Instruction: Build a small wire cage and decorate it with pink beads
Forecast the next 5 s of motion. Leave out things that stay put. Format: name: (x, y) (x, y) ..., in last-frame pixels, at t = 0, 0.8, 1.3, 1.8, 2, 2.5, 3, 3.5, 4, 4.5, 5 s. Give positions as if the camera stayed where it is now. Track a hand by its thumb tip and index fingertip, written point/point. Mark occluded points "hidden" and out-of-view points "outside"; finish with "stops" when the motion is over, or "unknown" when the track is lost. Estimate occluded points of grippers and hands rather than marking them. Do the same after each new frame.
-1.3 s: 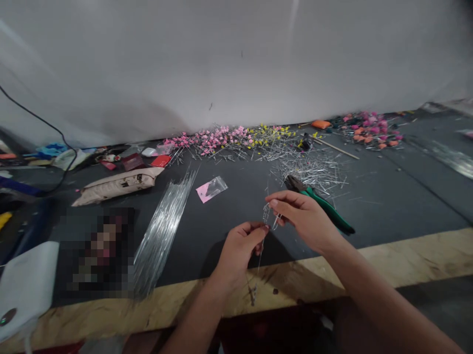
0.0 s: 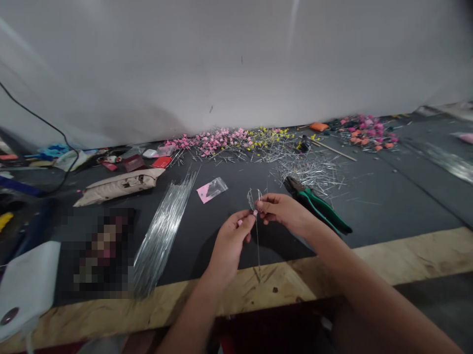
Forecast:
small lump of pink clay: hidden (241, 212) (250, 218) (254, 219) (254, 223) (236, 209) (230, 210) (225, 211) stops
left hand: (253, 217)/(254, 213) (245, 214)/(242, 207) (249, 218)/(250, 216) (258, 224)/(258, 214) (256, 227)/(261, 221) (237, 212)/(237, 208) (224, 214)/(229, 212) (223, 212)/(225, 208) (256, 228)/(261, 220) (256, 224)/(263, 220) (259, 227)/(261, 225)
right hand: (257, 205)/(257, 208) (253, 214)/(250, 206) (253, 224)/(248, 217) (258, 218)/(254, 220) (257, 220)/(258, 225) (266, 212)/(269, 216) (266, 216)/(263, 208) (264, 222)/(264, 223) (261, 222)/(261, 227) (262, 222)/(254, 225) (261, 225)/(258, 232)

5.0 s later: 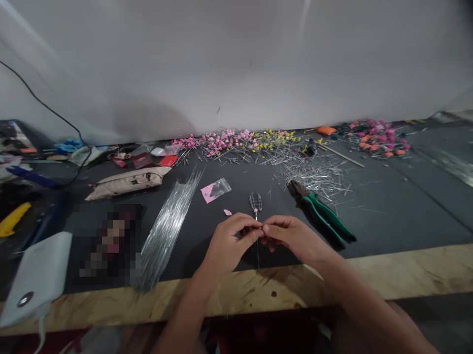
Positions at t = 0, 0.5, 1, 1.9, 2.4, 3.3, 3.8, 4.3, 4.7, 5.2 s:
smartphone in dark patterned case: (109, 243) (109, 243) (109, 243) (109, 243) (109, 243) (110, 232) (111, 227) (201, 255) (227, 240) (214, 228)
pink clay bead: hidden (266, 236) (265, 213) (261, 204) stops
left hand: (260, 230)/(263, 229) (264, 238)/(270, 236) (261, 237)/(262, 225) (265, 241)/(257, 209) unknown
right hand: (262, 229)/(260, 235) (268, 236)/(263, 239) (266, 213)/(264, 216) (261, 203)/(263, 206) (261, 203)/(264, 208) (265, 202)/(267, 204) (265, 202)/(266, 205) (252, 194)/(231, 213) (253, 204)/(243, 215) (252, 198)/(244, 208)

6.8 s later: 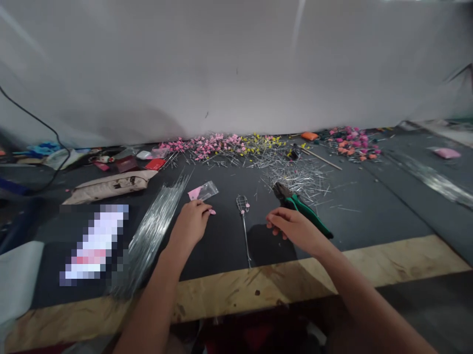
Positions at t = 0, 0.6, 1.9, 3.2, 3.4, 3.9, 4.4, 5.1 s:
small lump of pink clay: (212, 211) hidden (252, 231) (219, 215) (215, 213) (215, 213) hidden hidden
pink clay bead: hidden hidden hidden (258, 220) (257, 222) (254, 225) (246, 214) (238, 204)
left hand: (209, 211)/(213, 209) (235, 224)/(241, 222) (250, 237)/(254, 232) (211, 223)/(223, 215) (217, 219)/(225, 211) (251, 226)/(257, 225) (225, 203)/(228, 201) (236, 206)/(240, 204)
right hand: (270, 216)/(268, 223) (255, 229)/(252, 229) (254, 231)/(255, 241) (258, 224)/(254, 221) (258, 223)/(254, 226) (252, 223)/(250, 229) (245, 238)/(241, 228) (251, 220)/(250, 212)

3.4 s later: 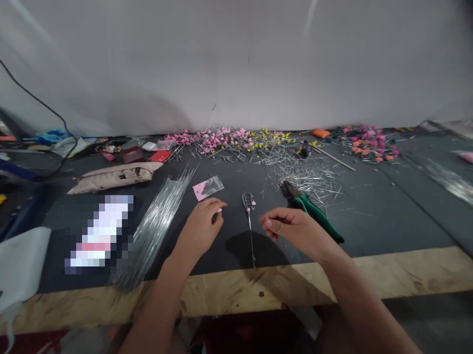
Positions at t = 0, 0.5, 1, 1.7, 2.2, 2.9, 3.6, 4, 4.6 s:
pink clay bead: (264, 221) (261, 224) (252, 212) (243, 200) hidden hidden hidden hidden hidden
left hand: (221, 215)/(230, 208) (257, 225)/(264, 224) (230, 199)/(234, 197) (242, 202)/(245, 201) stops
right hand: (265, 223)/(260, 225) (259, 222)/(256, 228) (250, 237)/(246, 226) (256, 218)/(255, 210) stops

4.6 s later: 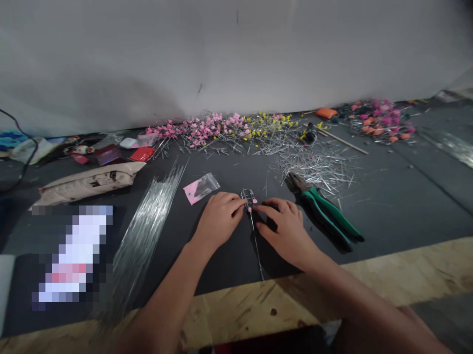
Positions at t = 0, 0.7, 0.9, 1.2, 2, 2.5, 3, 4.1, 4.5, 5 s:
left hand: (243, 207)/(249, 203) (243, 207)/(250, 203) (243, 206)/(250, 199) (244, 206)/(248, 203) (243, 206)/(247, 204) (210, 221)/(220, 203) (241, 220)/(247, 199) (244, 227)/(253, 208) (243, 227)/(254, 208) (244, 224)/(249, 203)
right hand: (262, 222)/(254, 210) (261, 221)/(254, 210) (261, 222)/(253, 210) (262, 221)/(254, 210) (261, 222)/(254, 210) (267, 222)/(260, 213) (260, 227)/(256, 203) (258, 232)/(254, 210) unknown

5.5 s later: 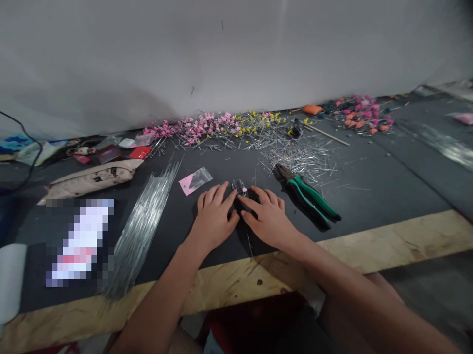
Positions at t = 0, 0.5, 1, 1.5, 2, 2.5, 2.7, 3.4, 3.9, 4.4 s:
small lump of pink clay: hidden hidden hidden (209, 201) (237, 217) (237, 219) (236, 219) (216, 202) (206, 194) (203, 194)
left hand: (233, 211)/(237, 193) (233, 211)/(238, 193) (230, 209)/(233, 184) (207, 206)/(213, 199) (233, 219)/(239, 215) (239, 224)/(245, 217) (240, 223)/(243, 216) (208, 196)/(211, 189) (207, 194)/(212, 188) (237, 222)/(245, 217)

